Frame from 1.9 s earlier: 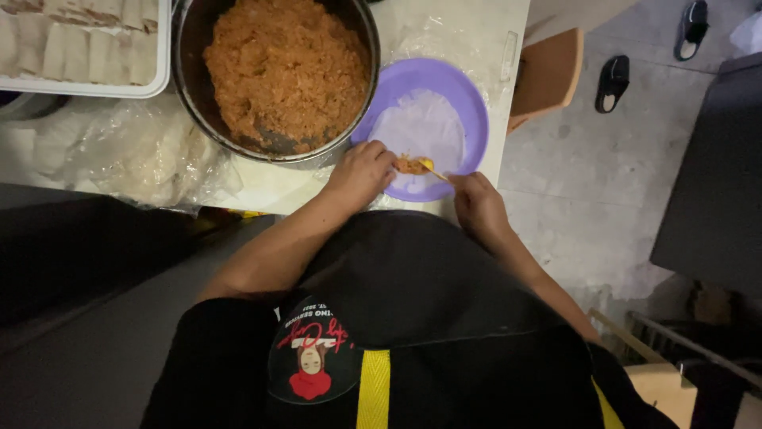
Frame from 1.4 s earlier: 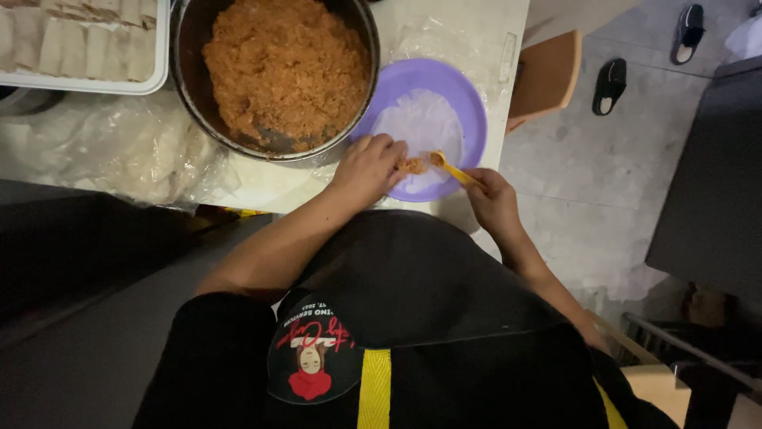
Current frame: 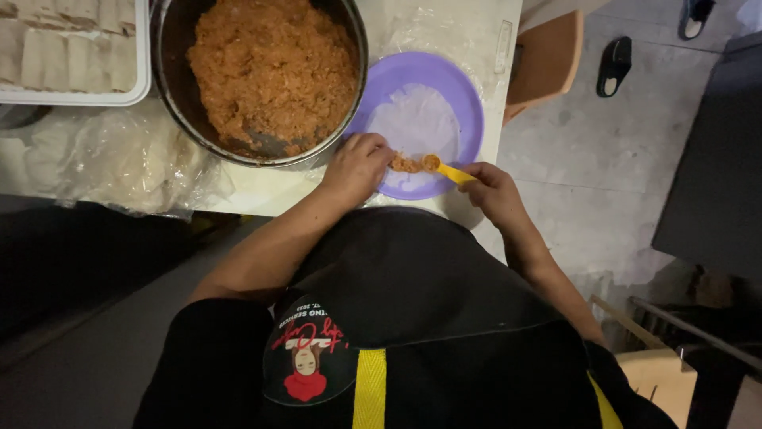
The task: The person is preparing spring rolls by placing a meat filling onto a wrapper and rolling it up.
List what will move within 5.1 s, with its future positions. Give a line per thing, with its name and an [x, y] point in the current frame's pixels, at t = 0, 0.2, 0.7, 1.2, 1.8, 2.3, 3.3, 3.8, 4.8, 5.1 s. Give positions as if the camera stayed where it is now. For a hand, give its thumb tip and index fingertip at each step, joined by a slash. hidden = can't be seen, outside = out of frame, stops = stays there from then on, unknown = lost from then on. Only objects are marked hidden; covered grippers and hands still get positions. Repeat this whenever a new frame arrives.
yellow plastic measuring spoon: [449, 172] [448, 169] [445, 170] [444, 162] [429, 129] [321, 130] stops
spring roll wrapper with meat filling: [413, 133] [413, 133] [413, 133] [413, 133] [413, 133] [413, 133] [438, 157] [441, 153] [422, 130] [412, 134]
left hand: [383, 165]/[390, 157] [388, 171]/[391, 154] [385, 169]/[384, 161] [381, 167]/[383, 162] [392, 171]/[392, 163] [388, 169]/[389, 162] [462, 134]/[470, 129] [447, 123]/[453, 123] [392, 151]/[391, 117] [386, 147]/[384, 116]
right hand: [465, 186]/[459, 175] [464, 182]/[458, 175] [462, 182]/[455, 173] [462, 173]/[453, 164] [452, 141]/[443, 126] [351, 113]/[336, 94] [470, 174]/[472, 158] [462, 168]/[467, 161] [428, 161]/[430, 154] [422, 156]/[425, 148]

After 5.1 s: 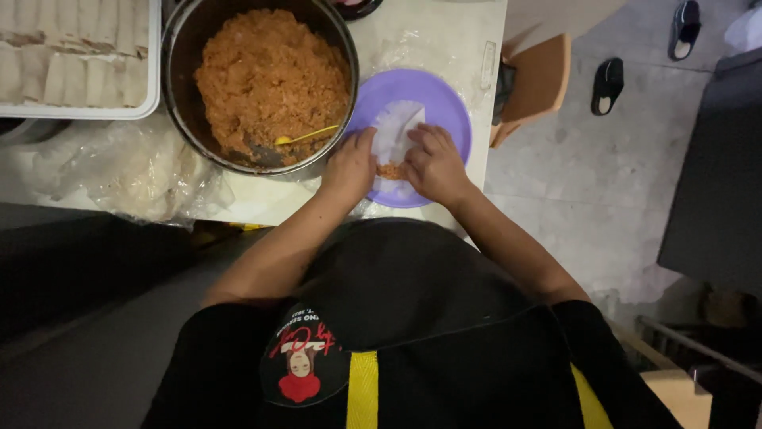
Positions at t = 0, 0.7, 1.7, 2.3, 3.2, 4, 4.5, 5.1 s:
left hand: [372, 158]/[370, 128] [377, 164]/[385, 141] [391, 166]/[398, 131] [392, 164]/[397, 141] [392, 169]/[391, 134] [379, 185]/[385, 168] [387, 155]/[398, 140] [384, 187]/[386, 181]
right hand: [406, 166]/[409, 158] [390, 165]/[392, 140] [407, 166]/[408, 153] [405, 158]/[410, 150] [408, 160]/[406, 139] [415, 185]/[403, 173] [407, 195]/[403, 172] [400, 205]/[401, 171]

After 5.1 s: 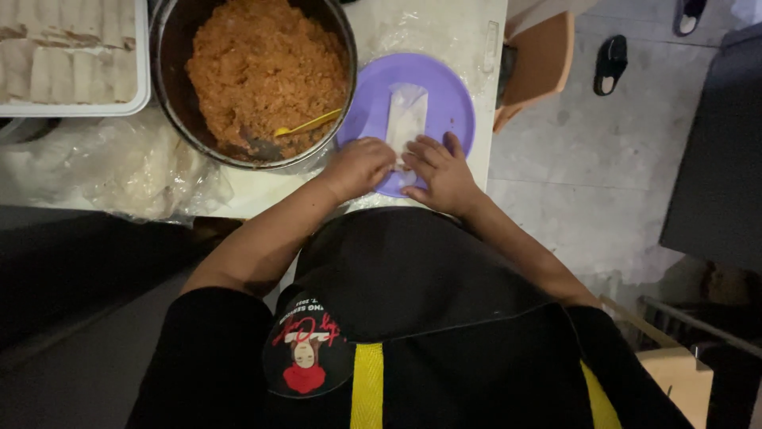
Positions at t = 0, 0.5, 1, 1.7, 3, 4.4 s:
left hand: [390, 174]/[391, 168] [385, 143]/[387, 139] [388, 141]/[386, 137] [387, 168]/[395, 154] [389, 158]/[391, 146] [388, 152]/[394, 141]
right hand: [406, 192]/[406, 157] [412, 188]/[405, 153] [410, 169]/[408, 154] [407, 159]/[408, 147] [405, 153]/[401, 141] [413, 156]/[410, 141]

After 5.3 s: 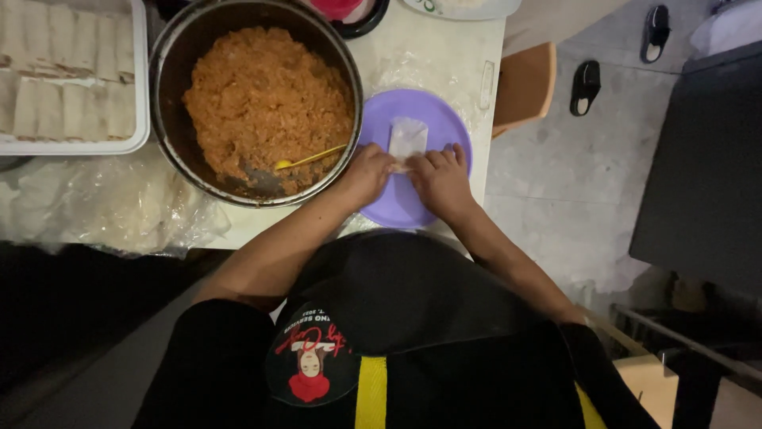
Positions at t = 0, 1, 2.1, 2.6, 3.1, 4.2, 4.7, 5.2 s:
spring roll wrapper with meat filling: [407, 147] [411, 152] [409, 152] [408, 149] [400, 143] [401, 154] [395, 123] outside
left hand: [390, 168]/[394, 164] [396, 177]/[404, 166] [392, 169]/[403, 157] [393, 164]/[399, 153] [393, 166]/[394, 147] [394, 143]/[399, 141] [394, 114]/[399, 104] outside
right hand: [412, 174]/[410, 160] [417, 184]/[418, 163] [426, 161]/[418, 146] [423, 164]/[417, 151] [404, 156]/[405, 145] [422, 134]/[412, 134] [447, 130]/[437, 126] [504, 146]/[496, 141]

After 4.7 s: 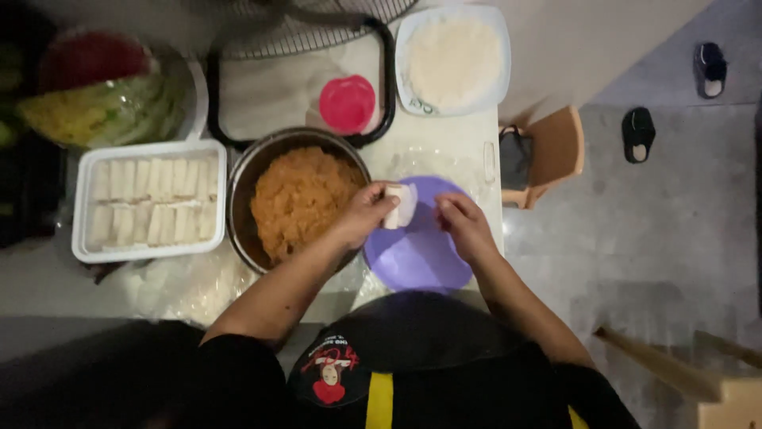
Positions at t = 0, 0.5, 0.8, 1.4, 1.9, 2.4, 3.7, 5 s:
spring roll wrapper with meat filling: [399, 205] [345, 80] [344, 86] [353, 84] [380, 97] [430, 206] [396, 240] [394, 240]
left hand: [396, 198]/[402, 189] [345, 91]/[344, 82] [345, 89]/[343, 77] [353, 94]/[355, 84] [380, 98]/[378, 82] [420, 221]/[417, 188] [386, 247]/[378, 213] [389, 246]/[389, 226]
right hand: [445, 205]/[437, 202] [506, 212]/[499, 208] [511, 209]/[503, 206] [509, 208]/[502, 205] [438, 172]/[438, 156] [447, 219]/[448, 190] [399, 253]/[385, 223] [397, 252]/[384, 238]

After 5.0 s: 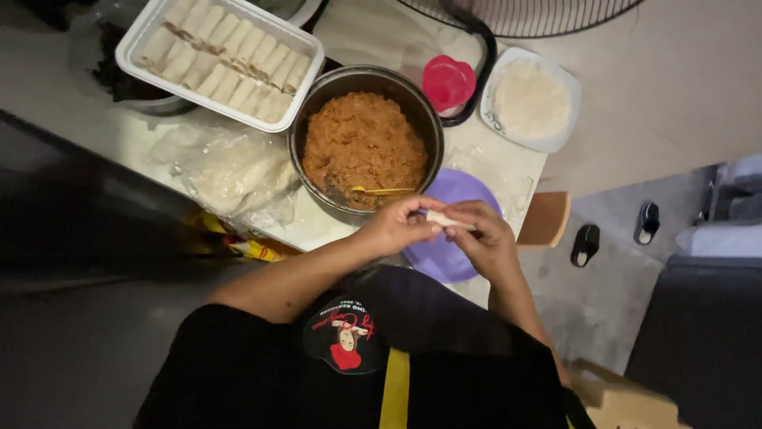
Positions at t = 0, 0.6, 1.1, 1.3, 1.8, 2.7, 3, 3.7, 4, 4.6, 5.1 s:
spring roll wrapper with meat filling: [448, 220] [238, 83] [157, 36] hidden hidden hidden hidden hidden hidden hidden hidden
thin round white wrapper: [531, 100] [531, 100] [531, 100] [531, 100] [531, 100] [531, 100] [531, 100] [531, 100] [521, 90] [509, 104] [516, 107]
left hand: [436, 224]/[442, 208] [254, 86]/[248, 75] [154, 37]/[145, 28] [139, 37]/[138, 40] [138, 54]/[130, 47] [476, 149]/[483, 145] [530, 113]/[535, 107] [560, 132]/[559, 118] [560, 120]/[559, 117] [501, 77]/[501, 78] [524, 95]/[524, 95]
right hand: [449, 231]/[448, 213] [493, 221]/[485, 211] [507, 231]/[499, 223] [505, 234]/[498, 226] [506, 233]/[500, 225] [513, 248]/[515, 236] [574, 321]/[570, 313] [560, 294]/[554, 288] [557, 283]/[551, 277] [564, 192]/[563, 185] [546, 108]/[563, 95]

